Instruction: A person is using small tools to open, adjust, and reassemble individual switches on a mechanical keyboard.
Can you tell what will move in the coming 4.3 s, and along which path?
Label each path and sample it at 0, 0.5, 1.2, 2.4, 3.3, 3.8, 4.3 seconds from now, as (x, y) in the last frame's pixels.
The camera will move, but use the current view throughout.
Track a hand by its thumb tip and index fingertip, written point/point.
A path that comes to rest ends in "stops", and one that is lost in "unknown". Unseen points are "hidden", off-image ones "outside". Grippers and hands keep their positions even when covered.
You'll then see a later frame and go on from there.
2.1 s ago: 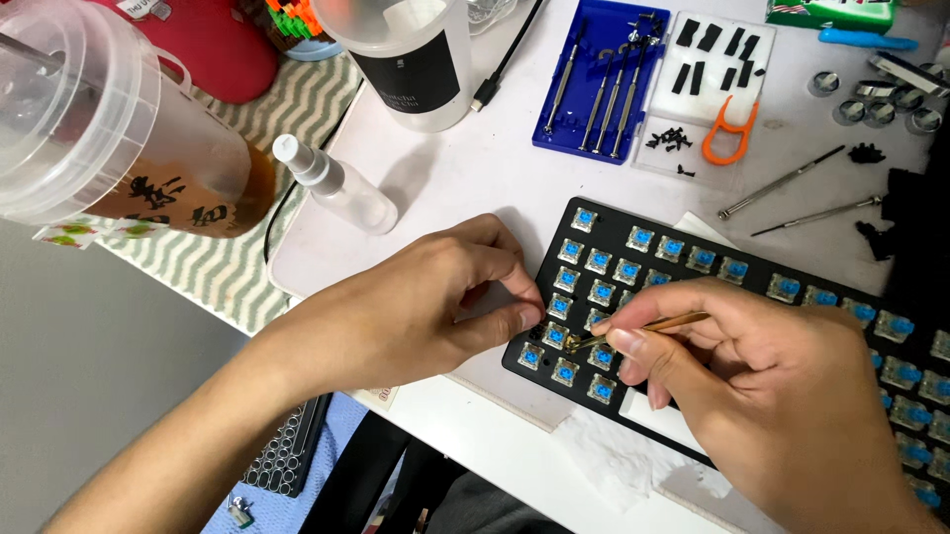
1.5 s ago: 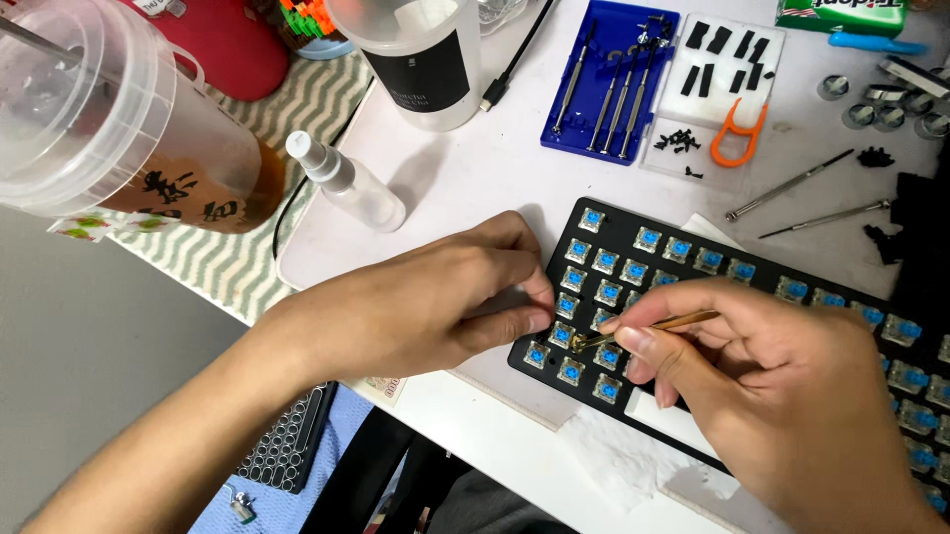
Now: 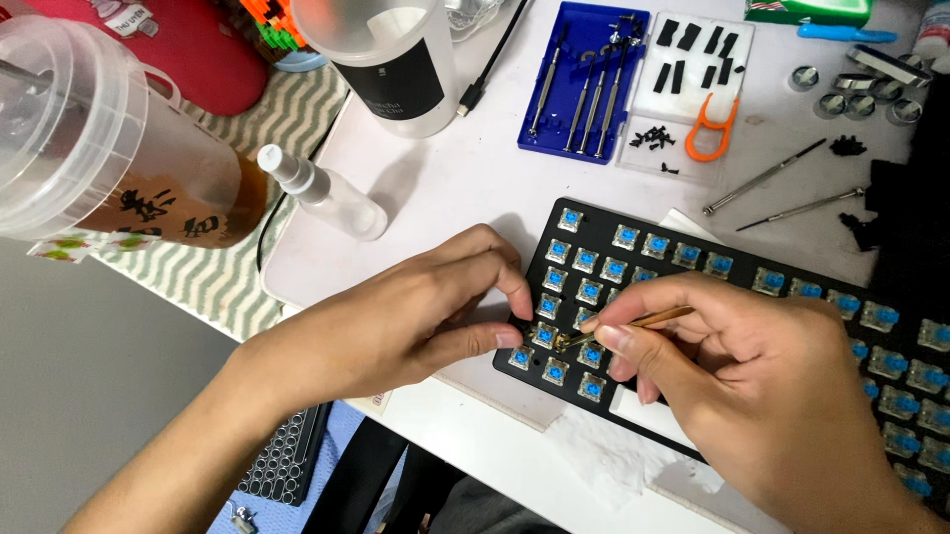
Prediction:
left hand: (514, 340)/(523, 322) (512, 346)/(526, 325) (524, 358)/(533, 338) (516, 350)/(532, 335) (529, 339)/(529, 345) (526, 332)/(534, 336) (529, 328)/(537, 332)

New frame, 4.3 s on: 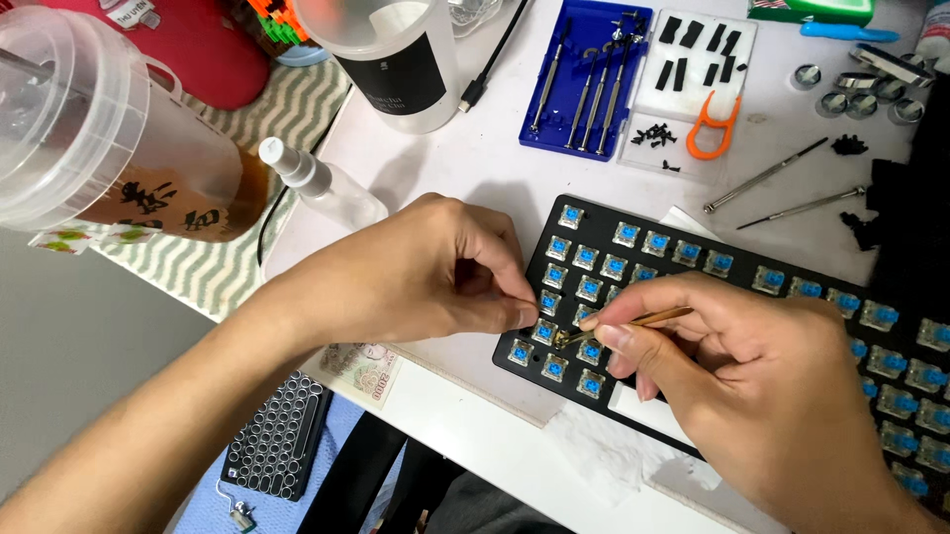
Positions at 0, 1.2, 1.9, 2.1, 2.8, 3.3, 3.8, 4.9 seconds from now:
gold metal tweezers: (626, 325) (625, 324) (625, 323) (623, 329) (576, 359) (580, 355) (579, 352) hidden
small black stabilizer clip: (536, 314) (528, 327) (534, 321) (531, 318) hidden hidden hidden (511, 330)
left hand: (529, 323)/(538, 327) (514, 336)/(533, 333) (516, 326)/(531, 331) (519, 332)/(540, 316) (507, 333)/(531, 333) (502, 342)/(545, 328) stops
right hand: (614, 338)/(602, 332) (615, 335)/(601, 329) (619, 335)/(604, 326) (616, 340)/(600, 328) (603, 356)/(588, 356) (607, 353)/(592, 353) (616, 348)/(593, 347) (620, 363)/(576, 375)

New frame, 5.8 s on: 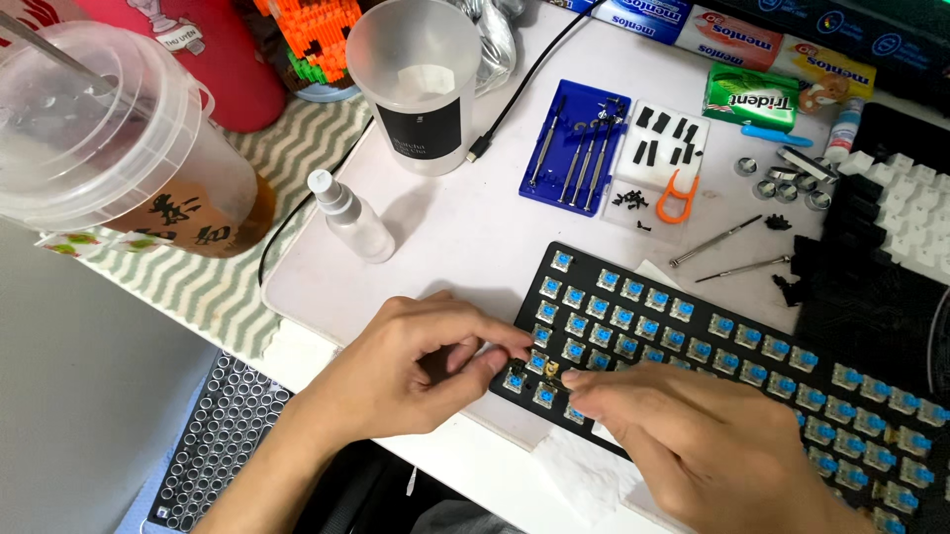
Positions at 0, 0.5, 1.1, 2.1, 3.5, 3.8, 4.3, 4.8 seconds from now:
gold metal tweezers: hidden (774, 358) (937, 341) hidden (881, 355) stops
small black stabilizer insert: hidden hidden hidden hidden hidden hidden (805, 238) (778, 240)
left hand: (507, 356)/(531, 349) (515, 375)/(535, 354) (462, 376)/(443, 383) (521, 361)/(537, 347) (515, 363)/(549, 369) (513, 366)/(552, 372) (509, 356)/(540, 369) (515, 358)/(542, 366)
right hand: (602, 399)/(581, 402) (740, 358)/(743, 337) (921, 352)/(915, 334) (802, 317)/(796, 295) (585, 389)/(572, 362) (778, 337)/(773, 319) (782, 278)/(777, 273) (795, 257)/(765, 249)

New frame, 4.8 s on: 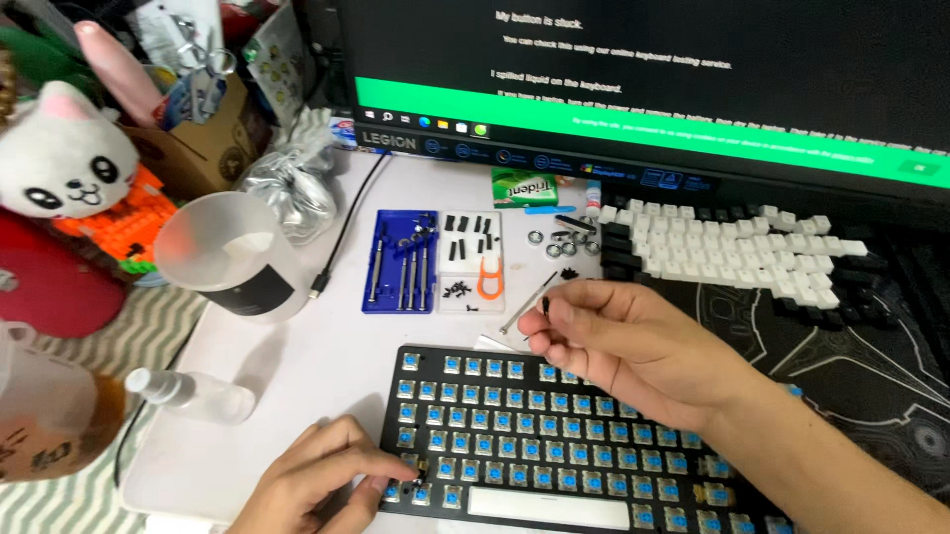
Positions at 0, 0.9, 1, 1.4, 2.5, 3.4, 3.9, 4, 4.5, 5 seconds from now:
small black stabilizer insert: (545, 306) (480, 390) (472, 398) (464, 410) (405, 482) (397, 489) (411, 473) stops
left hand: (385, 475)/(410, 472) (373, 483)/(408, 479) (372, 486)/(407, 481) (373, 486)/(407, 483) (370, 487)/(400, 483) (368, 490)/(393, 491) (366, 487)/(391, 484) (367, 487)/(389, 483) (365, 490)/(387, 486) (369, 493)/(383, 488)
right hand: (559, 315)/(540, 314) (482, 404)/(482, 378) (481, 412)/(489, 396) (474, 420)/(474, 393) (416, 473)/(417, 480) (412, 492)/(407, 496) (419, 479)/(425, 468) (422, 476)/(429, 473) (425, 461)/(444, 469) (422, 467)/(438, 478)

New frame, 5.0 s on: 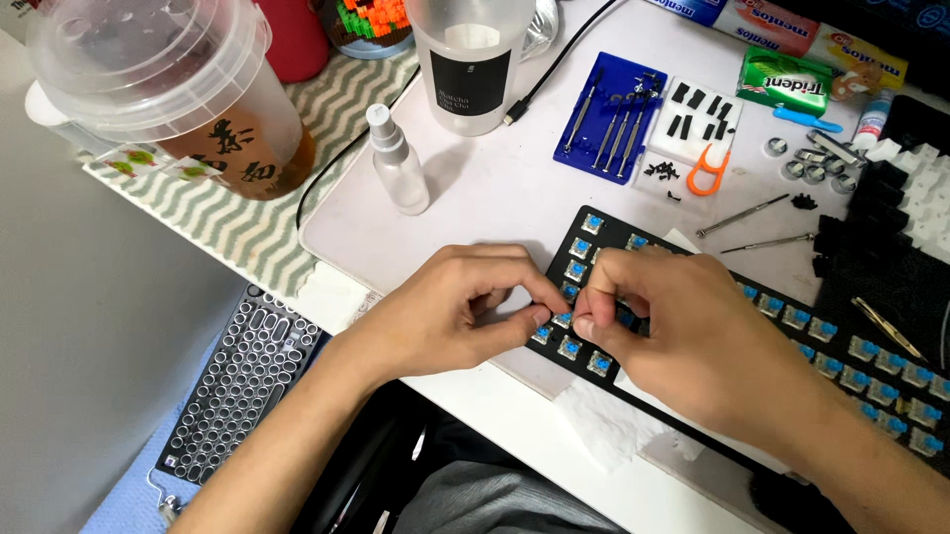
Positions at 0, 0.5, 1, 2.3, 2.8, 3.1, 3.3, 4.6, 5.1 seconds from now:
left hand: (545, 318)/(564, 319) (546, 315)/(571, 318) (555, 304)/(569, 288) (550, 303)/(544, 315) (550, 304)/(567, 304) (539, 321)/(576, 308) (523, 320)/(584, 314) (563, 370)/(592, 317) (569, 367)/(592, 317)
right hand: (587, 322)/(607, 337) (588, 315)/(611, 336) (592, 317)/(596, 329) (585, 321)/(593, 329) (581, 322)/(590, 330) (611, 344)/(585, 292) (646, 360)/(589, 281) (627, 399)/(665, 277) (866, 339)/(861, 309)

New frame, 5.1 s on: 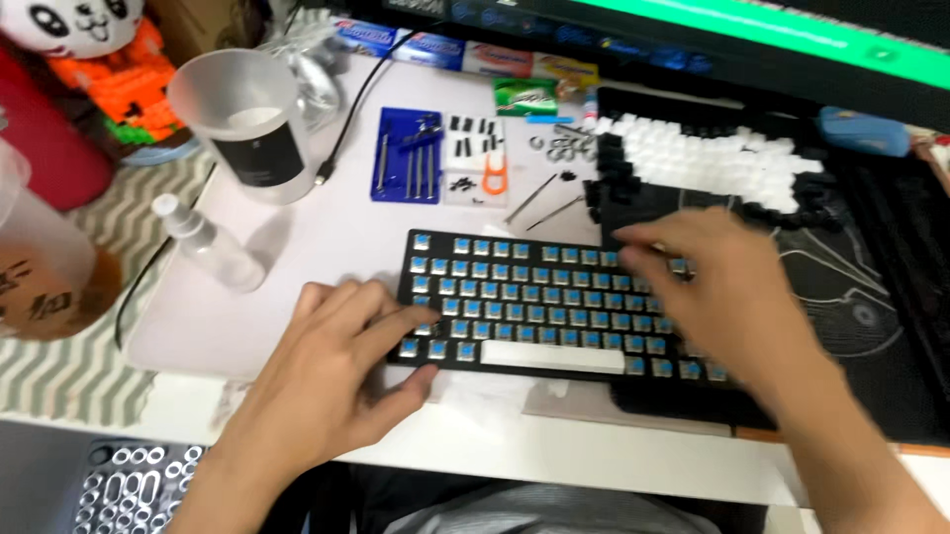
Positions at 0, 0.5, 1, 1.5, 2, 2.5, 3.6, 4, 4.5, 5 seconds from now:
thin metal stabilizer wire: hidden (600, 200) (467, 331) (455, 330) (456, 332) (453, 331) (469, 327) (458, 322) (469, 294) (459, 313)
right hand: (628, 257)/(619, 238) (607, 224)/(603, 207) (464, 343)/(457, 329) (461, 340)/(456, 331) (462, 339)/(458, 331) (459, 338)/(457, 333) (465, 337)/(459, 325) (462, 328)/(460, 330) (460, 303)/(456, 303) (458, 336)/(455, 317)

